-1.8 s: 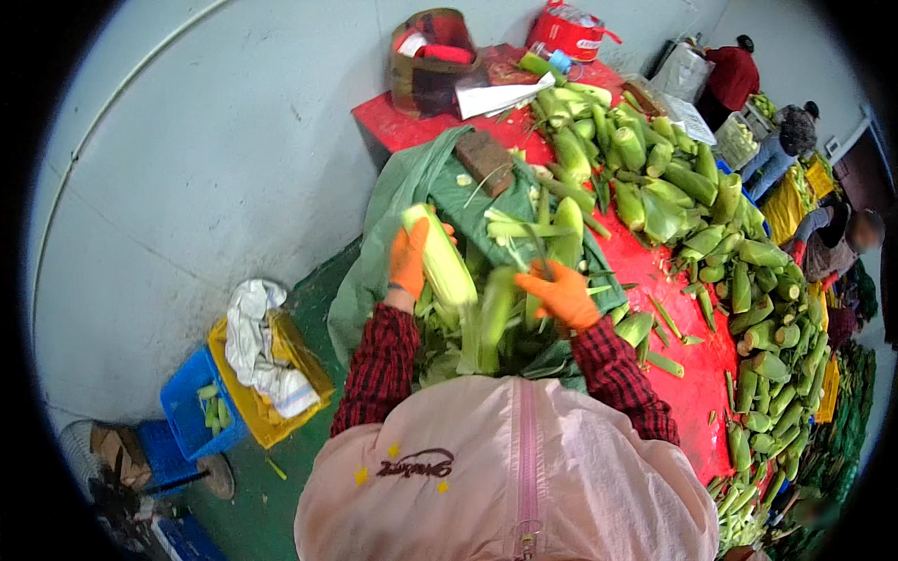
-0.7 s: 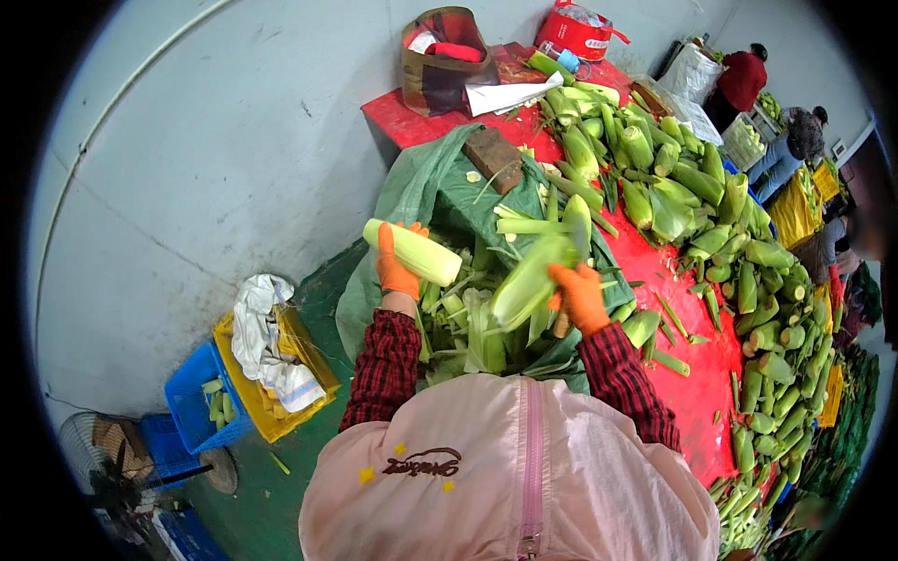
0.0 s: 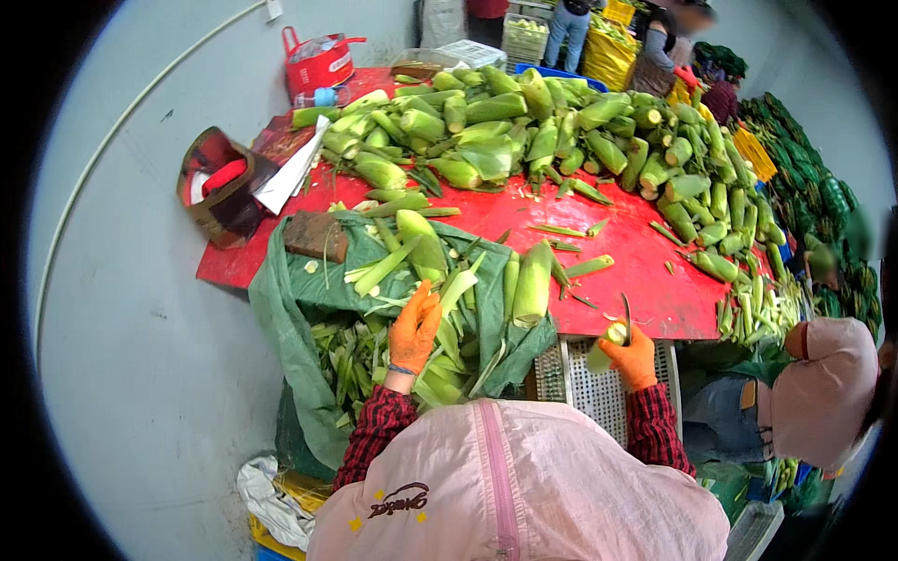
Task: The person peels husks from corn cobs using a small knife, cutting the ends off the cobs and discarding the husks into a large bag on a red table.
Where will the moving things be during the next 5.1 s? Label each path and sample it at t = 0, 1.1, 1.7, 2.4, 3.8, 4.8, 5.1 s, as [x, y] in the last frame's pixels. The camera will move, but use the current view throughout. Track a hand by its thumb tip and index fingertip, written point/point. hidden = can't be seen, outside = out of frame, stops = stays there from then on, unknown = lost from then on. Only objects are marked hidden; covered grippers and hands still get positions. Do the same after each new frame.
small knife with wooden handle: [627, 323] [545, 192] [489, 260] [425, 292] [394, 291] [460, 270] [394, 295]
corn cob: hidden [543, 158] [410, 282] [393, 321] [380, 336] [347, 338] [360, 341]
left hand: [435, 309]/[426, 285] [401, 345]/[389, 335] [438, 295]/[393, 255] [424, 327]/[366, 296] [351, 316]/[356, 300] [298, 342]/[316, 317] [332, 323]/[330, 313]
right hand: [603, 341]/[611, 325] [541, 165]/[539, 179] [463, 251]/[453, 274] [406, 305]/[422, 323] [377, 317]/[388, 312] [447, 266]/[450, 278] [382, 326]/[389, 302]

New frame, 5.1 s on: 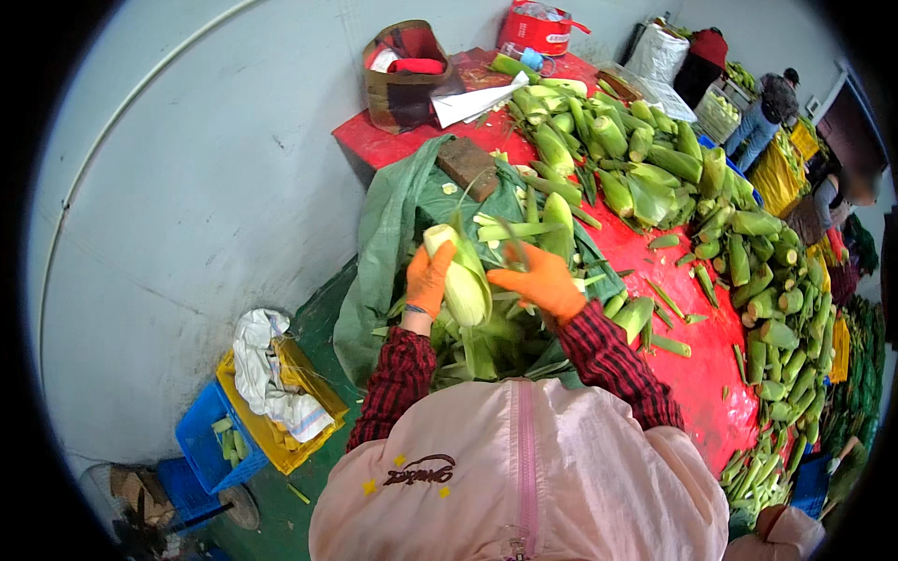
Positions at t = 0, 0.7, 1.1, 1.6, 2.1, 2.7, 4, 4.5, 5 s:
small knife with wooden handle: [519, 257] [537, 275] [607, 268] [538, 250] [661, 424] hidden [540, 257] [562, 273] [581, 307]
corn cob: [459, 275] [472, 282] [403, 264] [518, 268] [633, 441] hidden hidden hidden hidden
corn cob: [616, 194] [616, 194] [616, 194] [616, 194] [616, 194] [621, 191] [496, 278] [491, 285] [443, 271]
left hand: [448, 243]/[448, 235] [455, 264]/[471, 256] [362, 256]/[381, 244] [533, 300]/[514, 242] [522, 301]/[524, 278] [492, 301]/[485, 287] [517, 292]/[494, 255] [503, 284]/[492, 255] [402, 238]/[426, 233]
right hand: [495, 275]/[508, 260] [518, 279]/[512, 274] [596, 259]/[584, 253] [506, 286]/[517, 254] [639, 425]/[648, 423] [630, 206]/[634, 208] [518, 271]/[525, 284] [542, 277]/[531, 281] [558, 327]/[554, 338]

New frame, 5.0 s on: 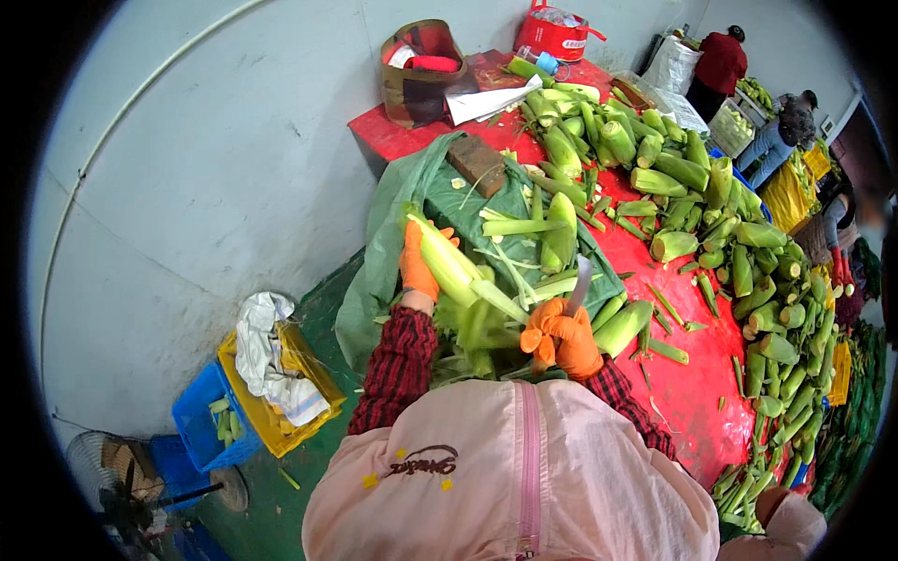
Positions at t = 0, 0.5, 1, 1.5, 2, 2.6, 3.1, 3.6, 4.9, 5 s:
small knife with wooden handle: [575, 299] [510, 246] [527, 260] [567, 264] [518, 240] [567, 269] [520, 219] [581, 221] [700, 314] [698, 299]
corn cob: [445, 261] [481, 285] [481, 255] [435, 246] [484, 277] [463, 249] [481, 220] [525, 254] [624, 435] [624, 435]
left hand: [407, 226]/[431, 224] [480, 256]/[484, 243] [498, 246]/[488, 233] [399, 207]/[421, 203] [485, 249]/[493, 238] [452, 224]/[466, 221] [492, 232]/[469, 193] [508, 304]/[495, 239] [491, 278]/[492, 260] [491, 280]/[492, 261]
right hand: [551, 317]/[547, 327] [492, 262]/[500, 264] [509, 265]/[504, 265] [542, 259]/[541, 266] [503, 262]/[499, 258] [551, 262]/[542, 263] [496, 227]/[514, 212] [559, 205]/[538, 206] [688, 305]/[679, 310] [687, 290]/[678, 296]

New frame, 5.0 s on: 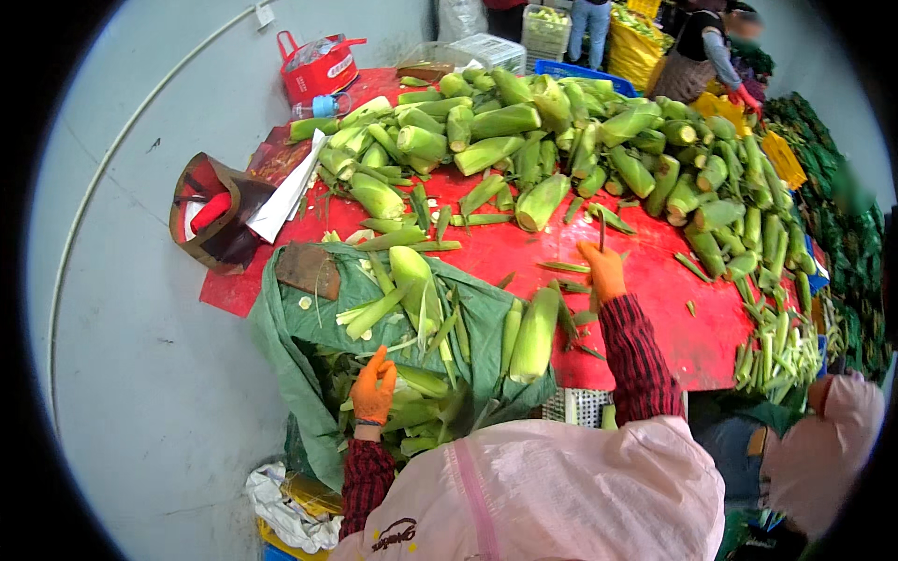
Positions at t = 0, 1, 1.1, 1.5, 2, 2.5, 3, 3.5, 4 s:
small knife with wooden handle: [602, 241] [460, 331] [441, 354] [388, 356] [428, 351] [367, 376] [401, 371] [431, 345] [404, 345]
thick corn cob: [542, 202] [423, 331] [403, 348] [386, 366] [366, 385] [382, 402] [397, 379] [379, 399] [350, 380]
left hand: [391, 371]/[380, 352] [423, 339]/[392, 291] [403, 356]/[370, 310] [399, 395]/[344, 348] [305, 398]/[314, 357] [336, 406]/[348, 367] [370, 378]/[372, 358] [342, 401]/[361, 378] [361, 396]/[315, 381]
right hand: [584, 243]/[580, 251] [444, 356]/[441, 326] [433, 362]/[435, 349] [381, 377]/[396, 383] [418, 330]/[418, 357] [368, 406]/[383, 400] [385, 385]/[399, 388] [415, 357]/[422, 366] [390, 367]/[400, 356]

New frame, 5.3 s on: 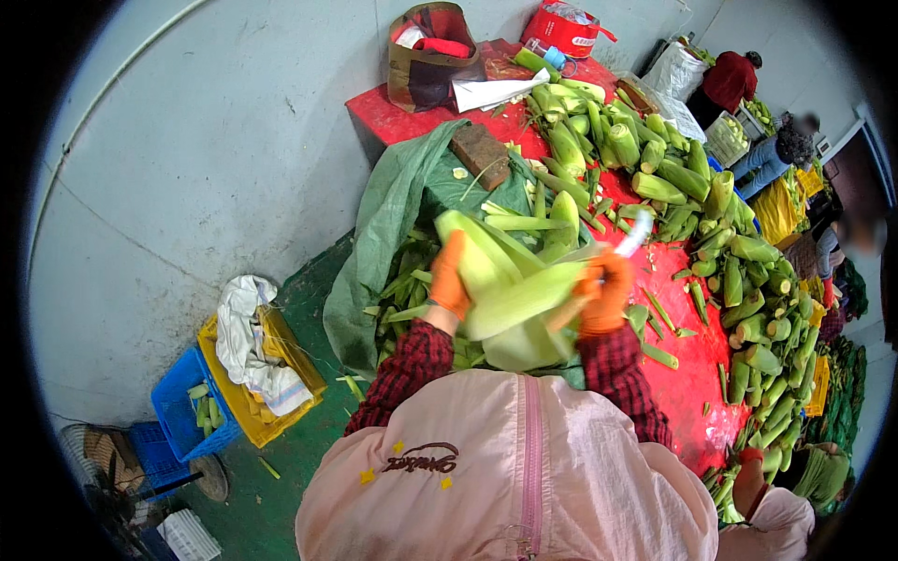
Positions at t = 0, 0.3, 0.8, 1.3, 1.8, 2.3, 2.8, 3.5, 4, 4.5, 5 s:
small knife with wooden handle: [606, 266] [556, 253] [538, 261] [562, 256] [614, 262] [548, 241] [676, 441] [589, 431] [667, 241] [634, 218] [613, 261]
thick corn cob: [474, 259] [480, 252] [514, 269] [536, 263] [577, 250] [472, 252] [646, 433] hidden hidden hidden hidden
corn cob: [659, 188] [659, 188] [659, 188] [659, 188] [659, 188] [659, 188] [659, 188] [659, 188] [659, 188] [653, 195] [604, 244]
left hand: [455, 238]/[473, 236] [476, 225]/[476, 216] [508, 261]/[506, 230] [499, 252]/[509, 239] [520, 256]/[510, 225] [477, 278]/[453, 231] [371, 328]/[328, 328] [295, 384]/[290, 387] [321, 335]/[316, 339] [348, 342]/[349, 349] [604, 253]/[599, 214]
right hand: [612, 258]/[599, 264] [532, 260]/[537, 242] [509, 282]/[519, 245] [532, 258]/[532, 243] [614, 236]/[592, 237] [522, 229]/[519, 239] [674, 416]/[672, 417] [604, 400]/[586, 396] [669, 222]/[656, 223] [648, 193]/[636, 200] [600, 263]/[595, 241]

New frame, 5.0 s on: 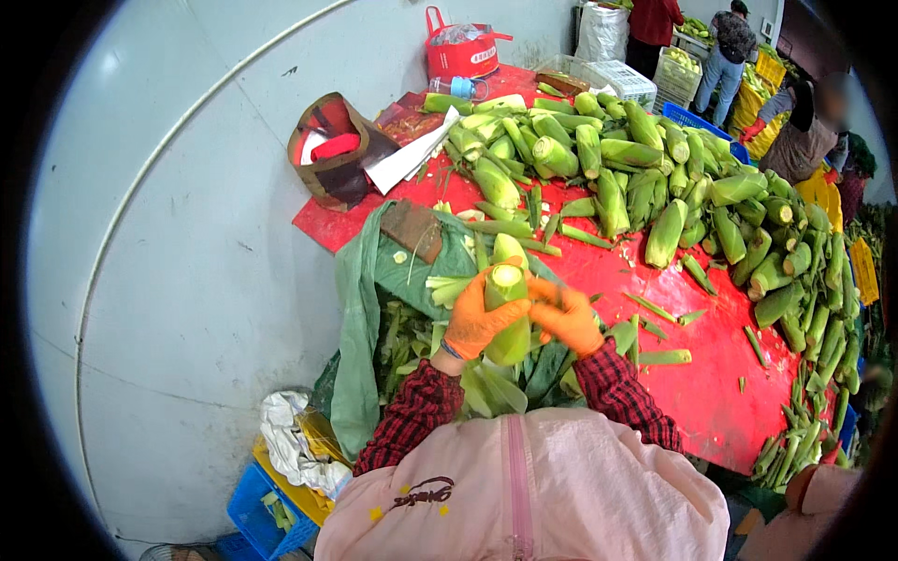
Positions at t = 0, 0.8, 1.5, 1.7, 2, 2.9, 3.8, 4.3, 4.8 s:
small knife with wooden handle: [547, 304] [518, 331] [439, 341] [451, 334] [462, 333] [453, 317] [674, 431] [671, 265] hidden
corn cob: [507, 309] [427, 360] [405, 394] [419, 390] [424, 359] [364, 398] [636, 460] hidden hidden
green corn cob: [665, 233] [665, 233] [665, 233] [665, 233] [665, 233] [665, 233] [665, 233] [657, 243] [586, 253]
left hand: [524, 307]/[514, 262] [445, 347]/[431, 309] [402, 364]/[423, 326] [409, 353]/[426, 327] [433, 342]/[424, 325] [337, 384]/[361, 350] [466, 343]/[472, 328] [450, 354]/[450, 342] [508, 294]/[493, 259]
right hand: [530, 315]/[524, 289] [496, 337]/[482, 340] [428, 362]/[428, 352] [440, 352]/[437, 347] [443, 344]/[444, 348] [445, 328]/[454, 316] [656, 428]/[660, 424] [660, 245]/[663, 263] [588, 294]/[596, 260]

